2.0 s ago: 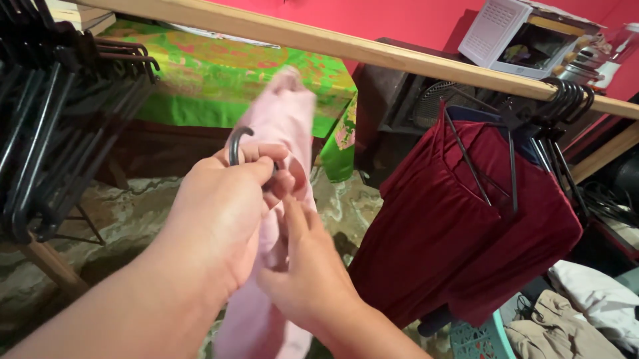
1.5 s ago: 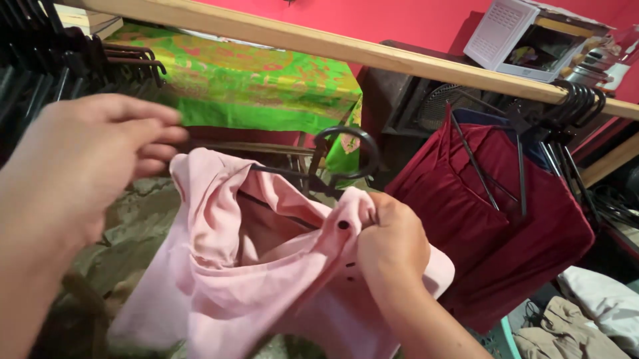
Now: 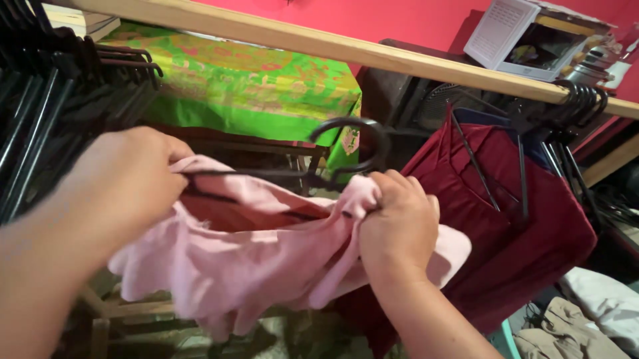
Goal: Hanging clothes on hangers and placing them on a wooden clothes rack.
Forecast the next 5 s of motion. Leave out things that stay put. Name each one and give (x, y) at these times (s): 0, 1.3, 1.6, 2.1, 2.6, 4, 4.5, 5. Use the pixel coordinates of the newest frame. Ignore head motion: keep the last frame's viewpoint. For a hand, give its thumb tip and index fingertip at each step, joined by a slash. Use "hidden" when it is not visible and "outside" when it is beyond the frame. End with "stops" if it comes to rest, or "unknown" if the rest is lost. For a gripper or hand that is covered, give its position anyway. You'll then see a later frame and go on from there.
pink buttoned blouse: (270, 259) (239, 251) (205, 263) (221, 277) (242, 275) (235, 290) (231, 282) (254, 291)
black plastic hanger with bow: (324, 179) (278, 105) (317, 97) (299, 73) (275, 156) (236, 192) (225, 171) (251, 183)
left hand: (183, 163)/(190, 151) (206, 129)/(206, 126) (245, 128)/(249, 134) (225, 116)/(240, 123) (209, 168)/(222, 174) (201, 206)/(196, 203) (187, 181)/(191, 170) (211, 190)/(217, 174)
right hand: (373, 205)/(372, 181) (412, 232)/(398, 217) (329, 214)/(313, 205) (331, 241)/(313, 223) (362, 222)/(352, 209) (311, 240)/(295, 192) (340, 207)/(335, 185) (316, 215)/(330, 209)

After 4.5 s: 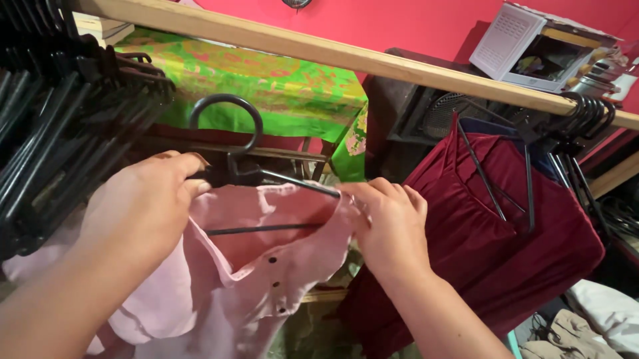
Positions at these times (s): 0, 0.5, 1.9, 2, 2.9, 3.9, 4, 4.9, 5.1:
pink buttoned blouse: (240, 284) (262, 293) (268, 257) (274, 257) (309, 240) (249, 281) (252, 278) (286, 272) (283, 260)
black plastic hanger with bow: (235, 175) (260, 186) (368, 157) (368, 155) (312, 153) (238, 156) (247, 156) (284, 103) (281, 83)
left hand: (197, 184)/(201, 173) (221, 193)/(227, 177) (199, 171)/(196, 168) (198, 187)/(191, 177) (300, 206)/(304, 213) (275, 193)/(267, 218) (278, 202)/(272, 217) (314, 165)/(312, 128) (313, 152)/(311, 115)
right hand: (347, 211)/(343, 189) (323, 219)/(337, 212) (411, 192)/(416, 183) (412, 189)/(416, 182) (334, 197)/(331, 196) (268, 287)/(252, 260) (268, 277)/(251, 256) (311, 226)/(291, 206) (296, 177)/(279, 172)

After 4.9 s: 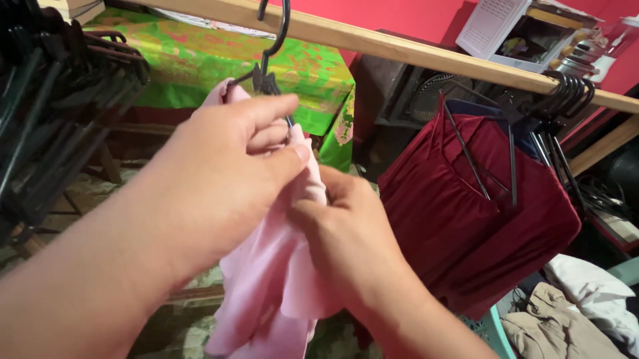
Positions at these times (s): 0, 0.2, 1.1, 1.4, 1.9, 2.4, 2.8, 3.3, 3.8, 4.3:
pink buttoned blouse: (270, 259) (265, 247) (222, 240) (218, 234) (245, 225) (338, 217) (412, 213) (470, 203) (477, 159) (477, 159)
black plastic hanger with bow: (266, 85) (260, 62) (250, 80) (251, 73) (277, 85) (373, 98) (447, 99) (483, 107) (484, 97) (484, 97)
navy garment on black hanger: hidden hidden hidden hidden hidden hidden hidden hidden (543, 154) (544, 171)
left hand: (297, 150)/(295, 112) (296, 136)/(294, 98) (267, 145)/(255, 104) (277, 149)/(250, 97) (288, 152)/(284, 113) (364, 164)/(368, 165) (431, 169)/(435, 172) (464, 158)/(456, 136) (512, 204)/(523, 163) (502, 209)/(511, 175)
right hand: (295, 213)/(274, 193) (279, 163)/(261, 158) (242, 178)/(244, 163) (226, 190)/(224, 180) (263, 175)/(259, 190) (346, 178)/(333, 189) (417, 176)/(398, 176) (491, 170)/(475, 174) (508, 176)/(505, 169) (526, 172)/(514, 172)

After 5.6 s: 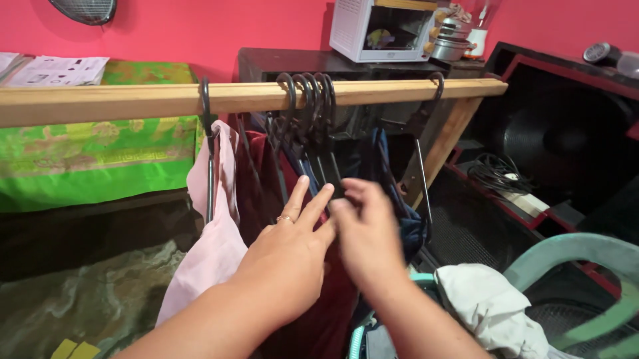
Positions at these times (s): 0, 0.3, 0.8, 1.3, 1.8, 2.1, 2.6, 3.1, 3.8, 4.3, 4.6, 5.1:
shiny black garment on black hanger: (337, 175) (338, 197) (369, 219) (382, 219) (399, 223) (391, 228) (413, 206) stops
brown garment on black hanger: hidden hidden hidden (323, 177) (323, 177) (323, 177) (323, 177) (343, 215) (373, 224) (396, 231) stops
blue garment on black hanger: (310, 175) (310, 175) (310, 175) (310, 175) (310, 175) (310, 175) (310, 175) (310, 175) (310, 175) (317, 196) (326, 194) (350, 200)
left hand: (316, 266)/(336, 215) (310, 268)/(331, 218) (313, 268)/(342, 213) (310, 265)/(342, 213) (304, 267)/(339, 214) (303, 268)/(339, 212) (316, 265)/(330, 200) (325, 250)/(301, 176) (324, 252)/(290, 171) (312, 251)/(283, 171) (300, 254)/(281, 167) (301, 257)/(285, 170)
right hand: (343, 203)/(351, 184) (334, 204)/(330, 220) (378, 196)/(369, 213) (432, 177)/(427, 190) (453, 169)/(448, 177) (435, 176)/(431, 190) (341, 205)/(338, 201) (361, 207)/(352, 211) (406, 197)/(402, 196) (311, 214)/(317, 210) (341, 197)/(340, 201) (377, 188)/(373, 197)

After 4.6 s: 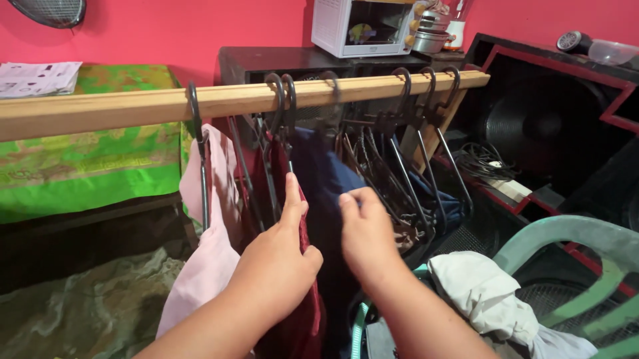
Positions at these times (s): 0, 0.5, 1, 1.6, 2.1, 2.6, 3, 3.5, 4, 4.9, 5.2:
pink buttoned blouse: (205, 254) (205, 254) (205, 254) (205, 254) (205, 254) (205, 254) (233, 204) (224, 194) (232, 212) (229, 285) (229, 285)
black plastic hanger with bow: (203, 155) (203, 155) (203, 155) (203, 155) (203, 155) (203, 155) (194, 134) (226, 154) (229, 147) (231, 176) (231, 176)
blue garment on black hanger: (329, 194) (351, 199) (380, 195) stops
maroon top on black hanger: (305, 249) (305, 249) (300, 213) (328, 231) (331, 243) (333, 258) stops
maroon strappy camisole on black hanger: (255, 209) (255, 209) (265, 213) (275, 207) (290, 262) (289, 275) (289, 268) (284, 236) (285, 214) (304, 281) (304, 281)
left hand: (308, 257)/(282, 170) (309, 260)/(286, 173) (319, 267)/(308, 226) (314, 258)/(303, 220) (320, 218)/(295, 169) (315, 205)/(311, 168) (257, 204)/(261, 167) (251, 245)/(242, 160) (271, 249)/(274, 195) outside/(268, 313) outside/(302, 338)
right hand: (342, 197)/(341, 201) (375, 185)/(371, 194) (311, 207)/(311, 187) (348, 205)/(354, 177) (339, 215)/(344, 179) (319, 233)/(324, 182) (309, 243)/(317, 190) (286, 248)/(290, 198) (264, 279)/(271, 221) outside/(227, 339) outside

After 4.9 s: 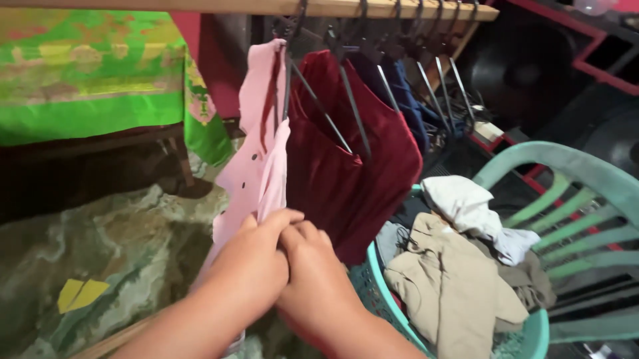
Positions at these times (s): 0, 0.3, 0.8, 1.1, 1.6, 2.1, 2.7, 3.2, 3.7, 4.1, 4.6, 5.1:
white garment: (461, 202) (461, 202) (461, 202) (461, 202) (461, 202) (467, 200) (449, 230) (456, 283) (458, 242) (538, 231) stops
beige drawstring shorts: (449, 284) (449, 284) (449, 284) (449, 284) (446, 293) (423, 277) (461, 309) (461, 309) (441, 310) (494, 299) (446, 301) (459, 310)
left hand: (279, 246)/(300, 214) (312, 276)/(324, 238) (388, 281)/(384, 255) (393, 303)/(388, 287) (394, 291)/(380, 279) (384, 257)/(380, 257) (390, 242)/(388, 241) (402, 280)/(389, 266) (390, 321)/(368, 295) (460, 286)/(447, 273) (373, 329)/(355, 291) (383, 311)/(373, 316)
right hand: (267, 269)/(273, 228) (313, 292)/(304, 262) (376, 301)/(368, 265) (399, 299)/(402, 268) (424, 266)/(424, 247) (434, 210)/(430, 206) (399, 290)/(411, 324) (411, 251)/(397, 243) (454, 244)/(460, 223) (425, 238)/(427, 247) (434, 269)/(428, 269) (431, 291)/(416, 264)

